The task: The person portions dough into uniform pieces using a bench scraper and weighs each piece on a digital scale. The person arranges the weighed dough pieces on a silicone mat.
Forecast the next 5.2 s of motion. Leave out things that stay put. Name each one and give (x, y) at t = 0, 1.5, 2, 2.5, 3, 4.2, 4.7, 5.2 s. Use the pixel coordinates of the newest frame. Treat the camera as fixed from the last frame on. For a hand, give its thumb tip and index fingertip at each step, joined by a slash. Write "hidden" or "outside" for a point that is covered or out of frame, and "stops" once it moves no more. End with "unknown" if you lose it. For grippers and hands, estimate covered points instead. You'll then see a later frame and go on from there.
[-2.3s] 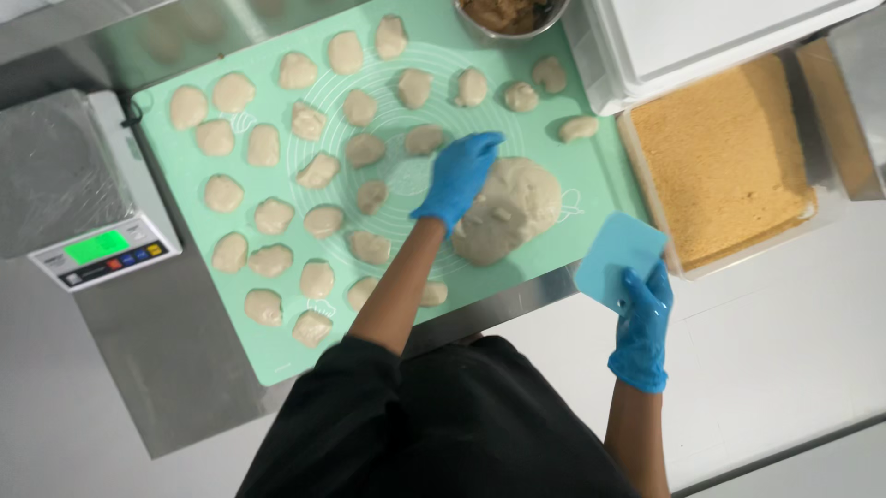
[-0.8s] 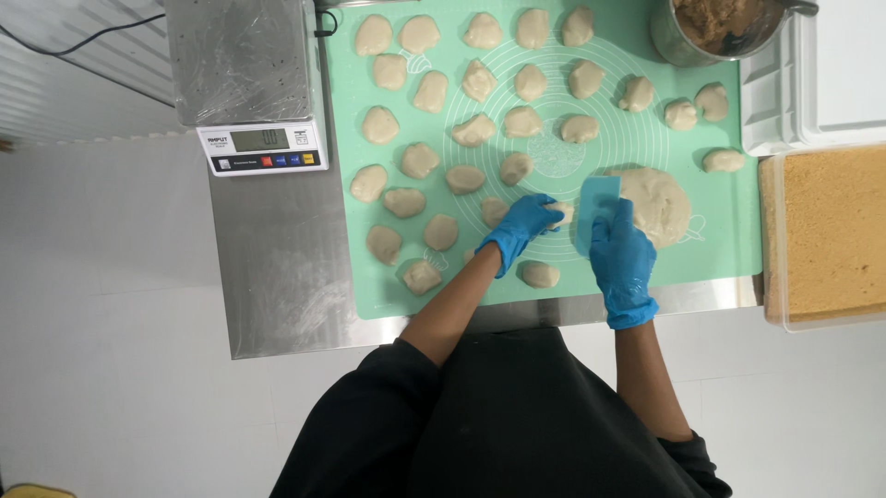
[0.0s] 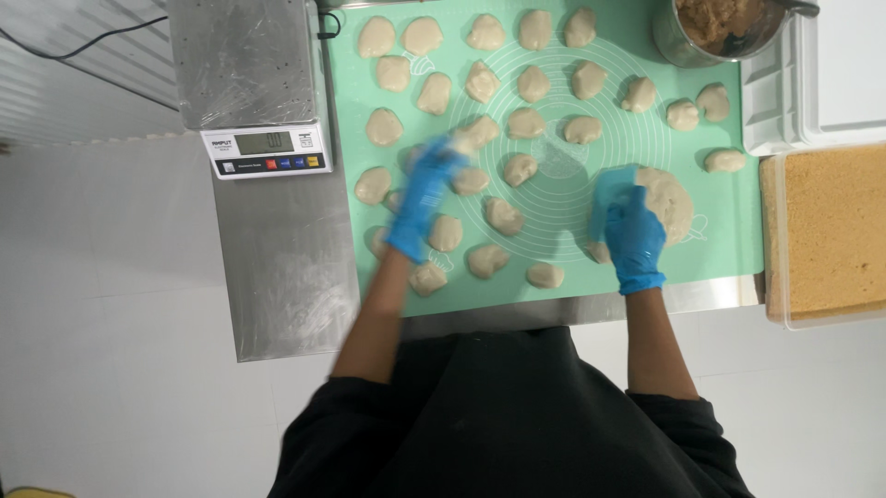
blue plastic bench scraper: (613, 198) (647, 191) (645, 205) (611, 243) (599, 226) (595, 230) (607, 241) (668, 263)
small dough piece: (461, 144) (254, 74) (254, 74) (254, 74) (254, 74) (254, 74) (245, 59) (630, 134)
small oval dough piece: (544, 275) (544, 275) (544, 275) (585, 262) (555, 275) stops
left hand: (456, 157)/(461, 143) (379, 172)/(389, 170) (568, 240)/(569, 233) (586, 242)/(584, 242) (281, 100)/(280, 95) (271, 199)/(258, 186) (248, 63)/(231, 40) (638, 128)/(623, 125)
right hand: (615, 205)/(627, 195) (644, 206)/(660, 176) (649, 222)/(663, 209) (620, 253)/(630, 241) (601, 239)/(615, 222) (600, 242)/(610, 224) (614, 255)/(628, 242) (669, 275)/(680, 260)

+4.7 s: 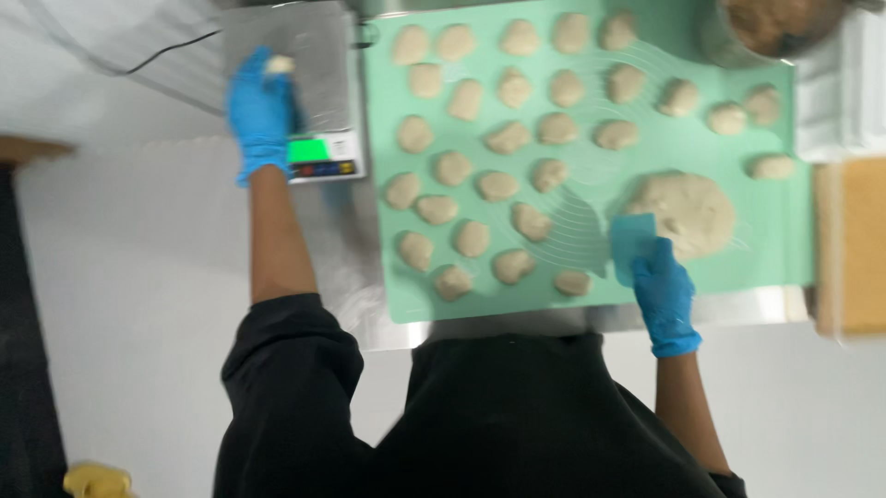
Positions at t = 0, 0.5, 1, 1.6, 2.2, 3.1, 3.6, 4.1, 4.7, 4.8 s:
blue plastic bench scraper: (633, 246) (687, 274) (654, 244) (639, 227) (651, 264) (654, 235) (706, 247) (690, 216) (620, 239) (620, 239)
small dough piece: (278, 65) (655, 136) (684, 135) stops
curled dough piece: hidden hidden hidden (636, 263) (628, 268) (440, 163) (361, 118) (279, 71) stops
left hand: (280, 69)/(265, 48) (670, 129)/(655, 126) (639, 221)/(635, 197) (628, 281)/(630, 246) (620, 271)/(618, 257) (429, 150)/(441, 151) (275, 71)/(255, 45) (299, 236)/(294, 220) (432, 108)/(427, 75) (439, 81)/(430, 45)
right hand: (639, 262)/(655, 248) (696, 285)/(709, 269) (679, 259)/(686, 246) (654, 242)/(659, 235) (669, 275)/(674, 269) (660, 246)/(666, 236) (704, 253)/(713, 244) (691, 236)/(708, 210) (550, 124)/(549, 92) (509, 88)/(502, 50)

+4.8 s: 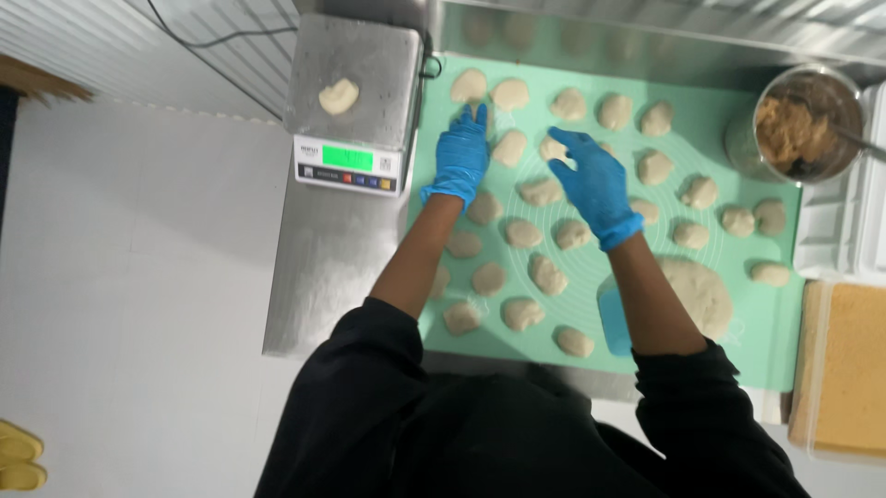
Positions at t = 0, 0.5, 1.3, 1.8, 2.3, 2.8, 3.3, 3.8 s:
small dough piece: (468, 86) (477, 87) (467, 49) (475, 93) (478, 56) (475, 65) (473, 75) (471, 84)
small dough piece: (509, 94) (503, 104) (517, 65) (511, 86) (526, 82) (503, 88) (499, 85) (499, 82)
left hand: (482, 138)/(482, 104) (478, 105)/(475, 85) (465, 44)/(461, 35) (461, 87)/(458, 78) (477, 63)/(471, 55) (473, 92)/(476, 69) (465, 91)/(465, 72) (496, 139)/(494, 118)
right hand: (554, 167)/(556, 133) (506, 117)/(500, 91) (521, 67)/(516, 47) (515, 94)/(518, 65) (516, 77)/(520, 69) (514, 98)/(497, 68) (512, 96)/(494, 65) (503, 161)/(500, 137)

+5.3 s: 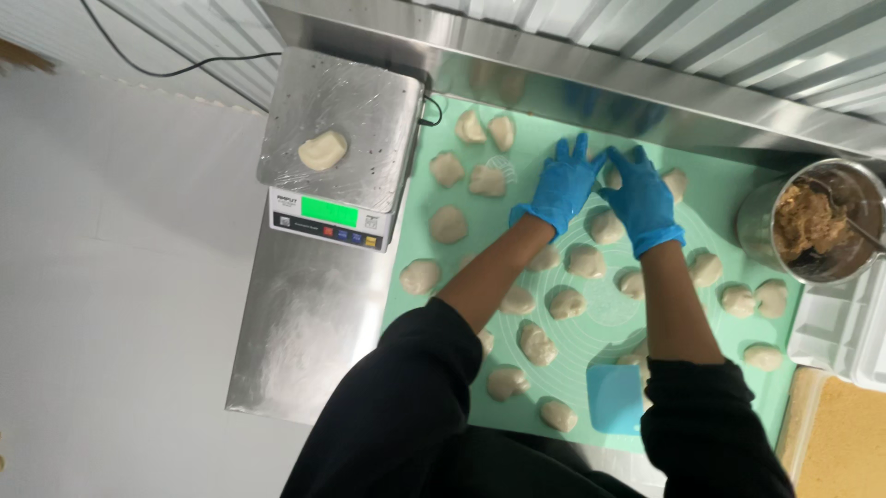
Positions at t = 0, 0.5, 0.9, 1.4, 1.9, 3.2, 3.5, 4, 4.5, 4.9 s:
small dough piece: hidden (550, 121) (548, 140) stops
small dough piece: (615, 176) (617, 159) (600, 164) (593, 148) (593, 157) stops
small dough piece: (555, 206) (555, 206) (552, 191) (550, 173) (547, 190) stops
small dough piece: (605, 225) (605, 225) (605, 225) (605, 225) (626, 220) (637, 159) stops
small dough piece: (661, 235) (661, 235) (661, 235) (661, 235) (661, 235) (664, 237) (671, 240) (718, 188) (712, 200) (712, 200)
small dough piece: (584, 260) (584, 260) (584, 260) (584, 260) (584, 260) (584, 260) (596, 261) (606, 182) (597, 205) (597, 205)
small dough piece: (631, 284) (631, 284) (631, 284) (631, 284) (631, 284) (631, 284) (631, 284) (631, 284) (636, 291) (641, 220)
small dough piece: (566, 303) (566, 303) (566, 303) (566, 303) (566, 303) (566, 303) (566, 303) (566, 303) (569, 309) (608, 286)
left hand: (582, 174)/(601, 148) (558, 140)/(560, 125) (572, 213)/(584, 196) (558, 186)/(559, 182) (610, 243)/(644, 227) (599, 263)/(624, 250) (600, 262)/(607, 256) (613, 202)/(628, 182) (569, 321)/(579, 318) (613, 289)/(622, 268)
right hand: (603, 194)/(613, 151) (619, 157)/(617, 152) (611, 176)/(606, 137) (588, 156)/(592, 136) (663, 201)/(671, 157) (662, 249)/(675, 205) (674, 242)/(680, 231) (710, 206)/(727, 163) (627, 300)/(632, 287) (634, 230)/(649, 202)

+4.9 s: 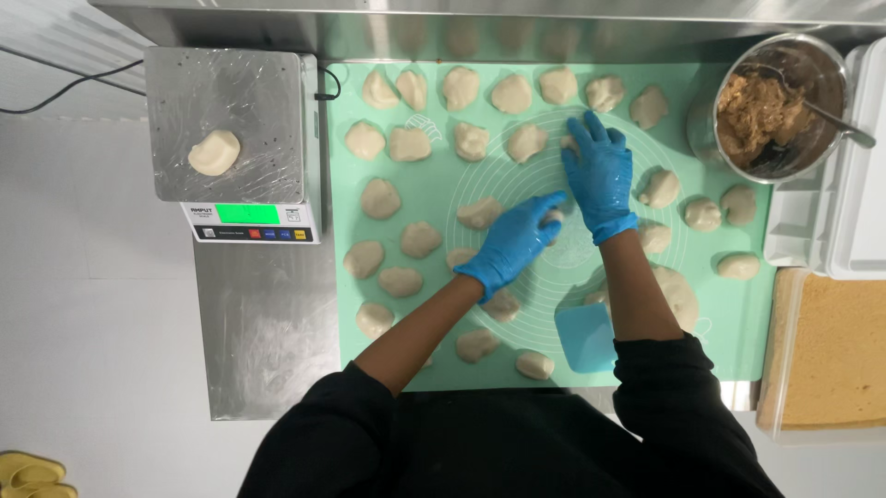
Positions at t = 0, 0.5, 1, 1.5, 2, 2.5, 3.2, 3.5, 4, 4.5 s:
small dough piece: (660, 188) (650, 185) (666, 206) (527, 200) (482, 189) stops
small dough piece: (379, 198) (379, 198) (379, 198) (379, 198) (372, 188) (366, 179) stops
small dough piece: (479, 213) (479, 213) (479, 213) (475, 206) (421, 194) (413, 180) stops
small dough piece: (363, 259) (363, 259) (363, 259) (363, 259) (363, 259) (363, 259) (371, 249) (367, 224) (364, 234) (364, 234)
small dough piece: (399, 281) (399, 281) (399, 281) (399, 281) (399, 281) (399, 281) (399, 281) (399, 281) (406, 280) (368, 280)
small dough piece: (460, 259) (460, 259) (460, 259) (460, 259) (460, 259) hidden hidden hidden (458, 260) (411, 287)
small dough piece: (551, 220) (609, 177) (633, 157) stops
left hand: (557, 222)/(562, 199) (603, 192)/(618, 158) (575, 221)/(592, 197) (466, 215)/(466, 194) (400, 210)/(406, 175) (364, 191)/(363, 172) (366, 258)/(373, 236) (370, 235)/(360, 220) (410, 301)/(421, 285) (371, 319)/(372, 289)
right hand: (563, 155)/(569, 122) (649, 194)/(649, 176) (670, 204)/(681, 181) (520, 213)/(519, 189) (468, 214)/(471, 169) (407, 207)/(402, 188) (420, 251)/(391, 235) (411, 248)/(403, 230) (458, 294)/(431, 264) (397, 316)/(387, 297)

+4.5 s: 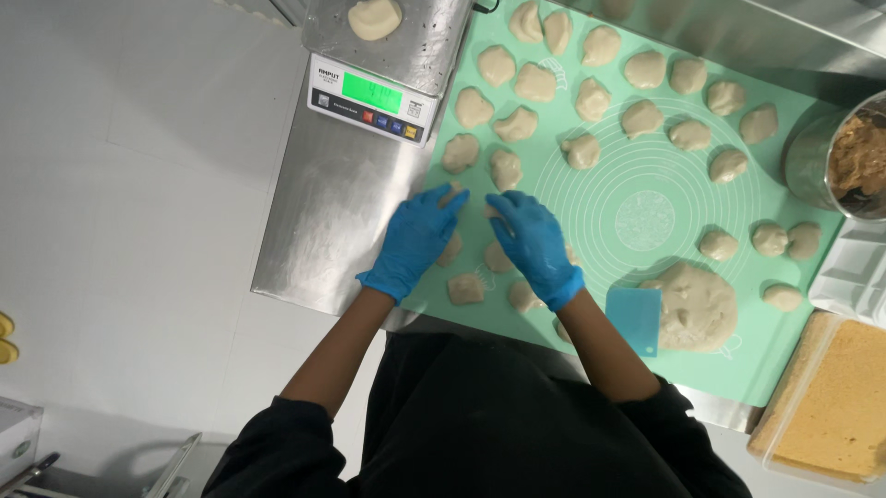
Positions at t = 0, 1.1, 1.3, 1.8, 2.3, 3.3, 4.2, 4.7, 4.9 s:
small dough piece: (581, 151) (581, 151) (581, 151) (581, 151) (581, 151) (604, 141) (590, 139) stops
small dough piece: (497, 256) (468, 252) (476, 250) stops
small dough piece: (570, 255) (570, 255) (570, 255) (570, 255) (570, 255) (570, 255) (563, 171) (567, 184) (567, 184)
small dough piece: (465, 288) (467, 295) (452, 286) (408, 288) hidden hidden hidden (432, 284) (432, 284)
small dough piece: (525, 295) (525, 295) (521, 297) (511, 305) (457, 311) (511, 297) stops
small oval dough piece: (563, 329) (563, 329) (563, 329) (563, 329) (574, 310) (598, 268) (606, 247) (555, 237) (536, 234)
left hand: (451, 225)/(463, 196) (461, 295)/(467, 283) (441, 303)/(445, 285) (421, 303)/(423, 276) (453, 307)/(465, 288) (599, 175)/(626, 153) (573, 189)/(585, 183) (597, 233)/(602, 222) (644, 255)/(648, 245)
right hand: (491, 221)/(489, 199) (462, 268)/(460, 245) (494, 285)/(492, 254) (512, 312)/(511, 300) (529, 309)/(531, 282) (620, 255)/(599, 240) (601, 261)/(614, 232) (666, 250)/(683, 226) (709, 249)/(721, 230)

